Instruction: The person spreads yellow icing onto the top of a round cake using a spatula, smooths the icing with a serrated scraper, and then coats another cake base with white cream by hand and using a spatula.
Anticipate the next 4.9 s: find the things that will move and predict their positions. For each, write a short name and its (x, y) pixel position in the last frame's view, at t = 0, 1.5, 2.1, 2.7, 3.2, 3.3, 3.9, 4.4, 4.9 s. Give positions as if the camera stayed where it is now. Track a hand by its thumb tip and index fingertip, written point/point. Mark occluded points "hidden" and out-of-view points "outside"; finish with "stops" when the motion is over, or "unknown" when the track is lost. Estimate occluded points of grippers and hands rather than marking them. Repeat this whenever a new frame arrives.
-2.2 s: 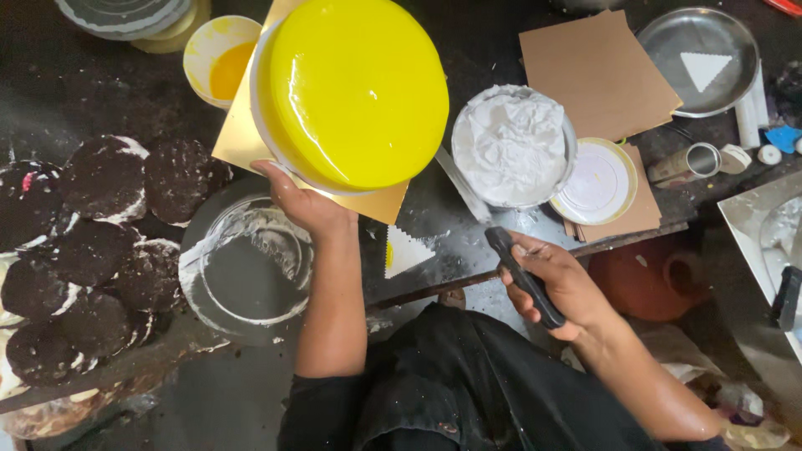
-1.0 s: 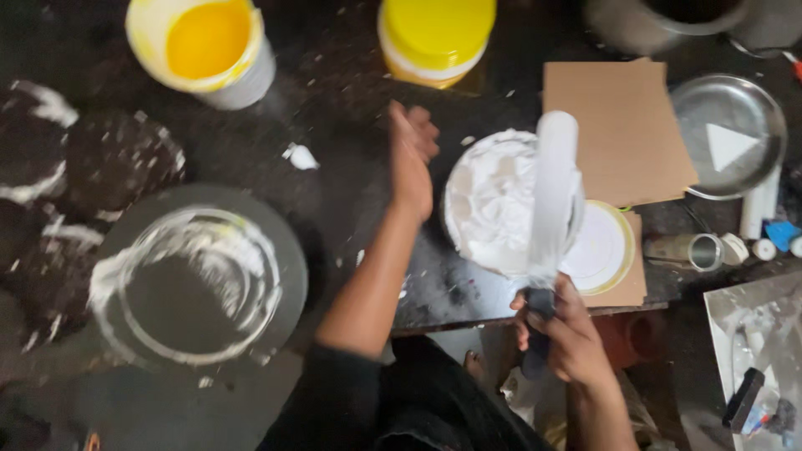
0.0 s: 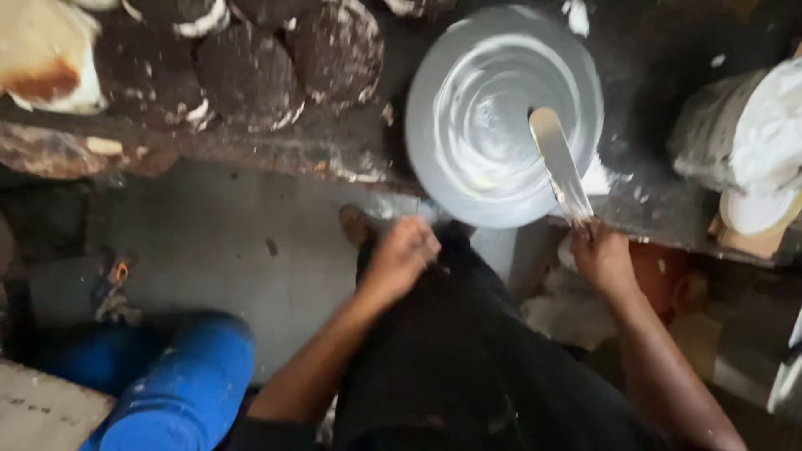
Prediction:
black-handled icing spatula: (574, 207) (190, 142) (145, 126) (291, 167) (436, 170) (458, 206) (777, 163) (702, 196) (500, 120)
round grey cake turntable: (504, 116) (504, 116) (504, 116) (504, 116) (504, 116) (504, 116) (504, 116) (504, 116) (396, 79)
round vanilla sponge cake: hidden outside (15, 4) (218, 52) (415, 54) (419, 58) (389, 61) stops
left hand: (422, 221)/(417, 209) outside (23, 27)/outside (216, 93)/(198, 60) (426, 106)/(413, 58) (428, 112)/(416, 63) (620, 133)/(620, 144) (608, 109)/(627, 130) (413, 137)/(346, 61)
right hand: (577, 229)/(578, 234) (213, 156)/(182, 129) (142, 123)/(146, 133) (291, 177)/(293, 180) (434, 170)/(432, 178) (459, 211)/(460, 223) (767, 189)/(762, 180) (700, 178)/(691, 153) (515, 155)/(508, 134)

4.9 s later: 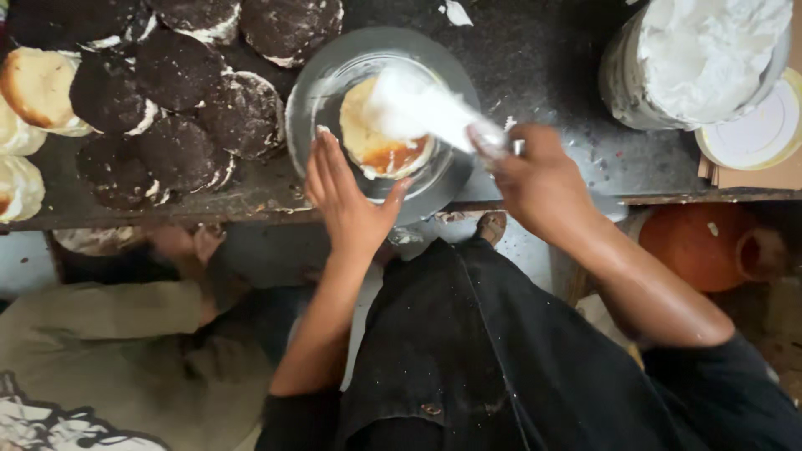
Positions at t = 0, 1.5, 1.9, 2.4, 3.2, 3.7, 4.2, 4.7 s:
black-handled icing spatula: (489, 140) (495, 129) (492, 128) (477, 128) (489, 119) (477, 149) (493, 132) (471, 153)
round grey cake turntable: (383, 125) (372, 123) stops
left hand: (409, 178)/(328, 130) (282, 187)/(342, 180) (266, 200)/(324, 179) (286, 191)/(349, 176) (287, 64)/(277, 68) (294, 61)/(291, 72) (289, 71)/(289, 77) (323, 197)/(339, 196)
right hand: (514, 171)/(501, 152) (499, 151)/(497, 131) (496, 149)/(487, 127) (489, 162)/(487, 149) (498, 153)/(496, 145) (494, 161)/(493, 146) (501, 161)/(498, 140) (484, 177)/(461, 148)

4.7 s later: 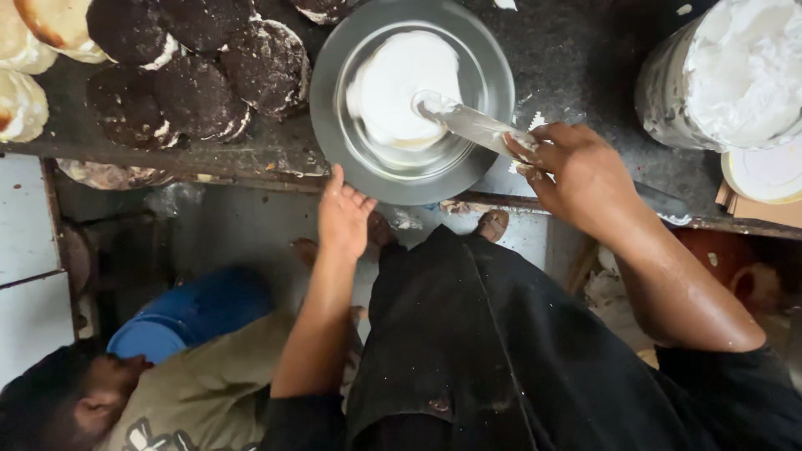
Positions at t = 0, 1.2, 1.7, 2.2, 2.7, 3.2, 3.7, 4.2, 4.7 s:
black-handled icing spatula: (520, 147) (708, 88) (771, 152) (753, 120) (655, 94) (528, 60) (541, 59) (524, 88) (619, 138)
round grey cake turntable: (412, 99) (418, 105) (401, 114) (451, 108) (444, 101) (463, 108) (465, 94) (491, 111) (474, 127)
left hand: (351, 175)/(366, 176) (372, 172)/(311, 146) (341, 179)/(301, 150) (387, 168)/(346, 135) (415, 183)/(413, 171) (428, 188)/(429, 178) (427, 191)/(424, 180) (419, 183)/(411, 182) (388, 171)/(386, 168)
right hand: (530, 173)/(511, 140) (735, 157)/(728, 120) (785, 163)/(763, 147) (798, 164)/(776, 126) (480, 148)/(470, 130) (497, 137)/(479, 125) (475, 152)/(474, 127) (486, 165)/(469, 127) outside

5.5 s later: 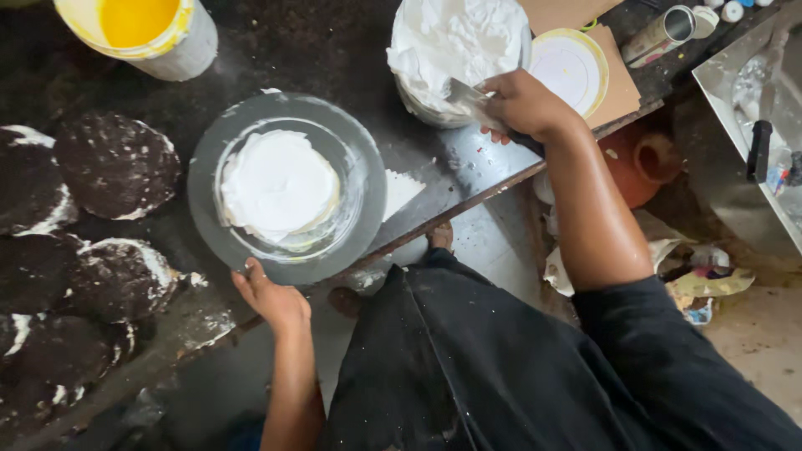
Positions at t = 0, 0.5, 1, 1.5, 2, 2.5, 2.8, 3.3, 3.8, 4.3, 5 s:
black-handled icing spatula: (486, 110) (311, 228) (227, 191) (214, 179) (205, 173) (415, 115) (500, 91) (469, 149) (421, 137) (285, 196) (249, 187)
round grey cake turntable: (287, 190) (279, 192) (258, 202) (261, 202) (256, 200) (257, 221) (257, 221) (257, 221) (308, 178) (310, 180) (326, 177)
left hand: (250, 263)/(235, 261) (258, 267)/(256, 262) (279, 264)/(290, 258) (290, 266)/(293, 259) (278, 271)/(283, 276) (363, 281)/(364, 247) (386, 143)/(406, 135) (357, 280)/(327, 247) (292, 262)/(307, 252) (300, 276)/(292, 252) (298, 274)/(295, 251)
right hand: (483, 109)/(475, 110) (344, 243)/(319, 231) (257, 244)/(247, 236) (249, 239)/(234, 231) (248, 249)/(232, 234) (499, 30)/(509, 29) (483, 95)/(484, 92) (474, 156)/(464, 156) (410, 154)/(401, 141) (302, 269)/(277, 243) (275, 250)/(254, 227)

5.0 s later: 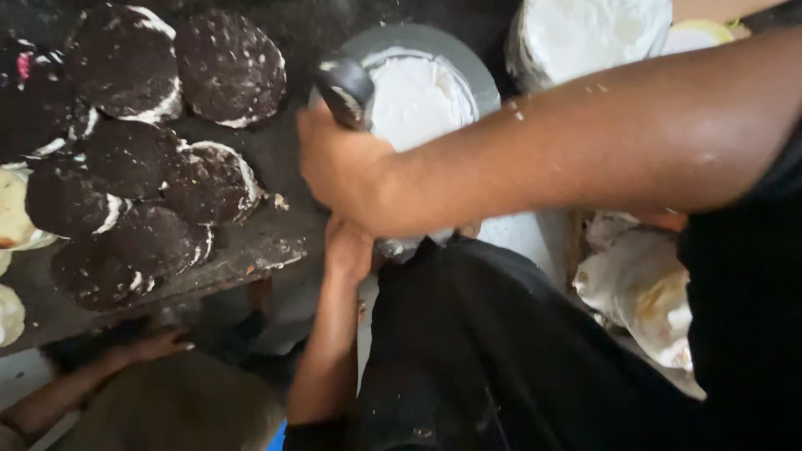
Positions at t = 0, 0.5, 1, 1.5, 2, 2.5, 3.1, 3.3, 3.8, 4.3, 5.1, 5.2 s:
black-handled icing spatula: (351, 110) (655, 34) (680, 83) (488, 162) (475, 129) (377, 105) (340, 104) (340, 115) (353, 98) (393, 106) (370, 108) (402, 117)
round grey cake turntable: (405, 123) (380, 118) (380, 118) (368, 140) (406, 132) (408, 131) (405, 124) (397, 130) (391, 127) (391, 126) (400, 141) (402, 140)
left hand: (356, 215)/(355, 192) (462, 207)/(465, 179) (501, 67)/(519, 79) (295, 199)/(281, 182) (370, 216)/(369, 210) (376, 226)/(372, 208) (362, 230)/(361, 208) (358, 226)/(360, 210) (361, 224)/(361, 211) (354, 218)/(352, 203) (366, 233)/(366, 224) (367, 230)/(365, 221)
right hand: (362, 182)/(344, 153) (681, 40)/(687, 39) (636, 75)/(632, 86) (505, 188)/(486, 160) (471, 170)/(448, 152) (396, 207)/(375, 175) (384, 199)/(359, 171) (378, 208)/(354, 174) (384, 212)/(357, 182) (391, 192)/(369, 164) (408, 204)/(368, 173) (414, 216)/(375, 186)

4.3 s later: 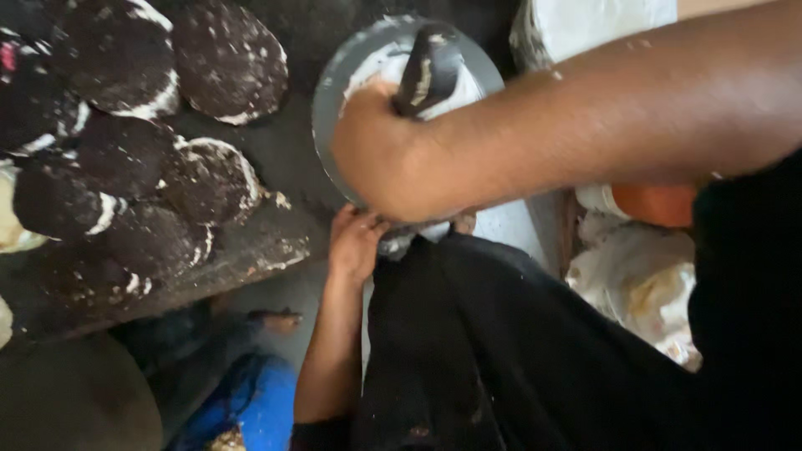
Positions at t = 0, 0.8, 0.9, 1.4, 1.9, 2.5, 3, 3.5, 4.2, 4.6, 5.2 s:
black-handled icing spatula: (417, 94) (395, 95) (426, 105) (424, 116) (408, 87) (420, 94) (428, 102) (429, 101) (448, 84) (534, 112) (629, 190)
round grey cake turntable: (409, 116) (416, 132) (418, 131) (417, 124) (413, 109) (413, 116) (417, 119) (414, 120) (418, 118) (422, 116) (402, 104)
left hand: (368, 207)/(366, 192) (379, 223)/(378, 214) (379, 220)/(378, 211) (372, 213)/(366, 205) (367, 206)/(365, 193) (366, 203)/(364, 188) (371, 211)/(370, 196) (347, 174)/(357, 164) (323, 157)/(333, 145) (337, 117)/(345, 113) (317, 117)/(314, 117)
right hand: (412, 180)/(390, 152) (428, 193)/(389, 161) (435, 206)/(396, 174) (422, 200)/(384, 164) (411, 185)/(384, 146) (418, 200)/(392, 169) (417, 202)/(383, 154) (425, 199)/(395, 167) (447, 191)/(426, 162) (531, 178)/(498, 169) (620, 193)/(633, 175)

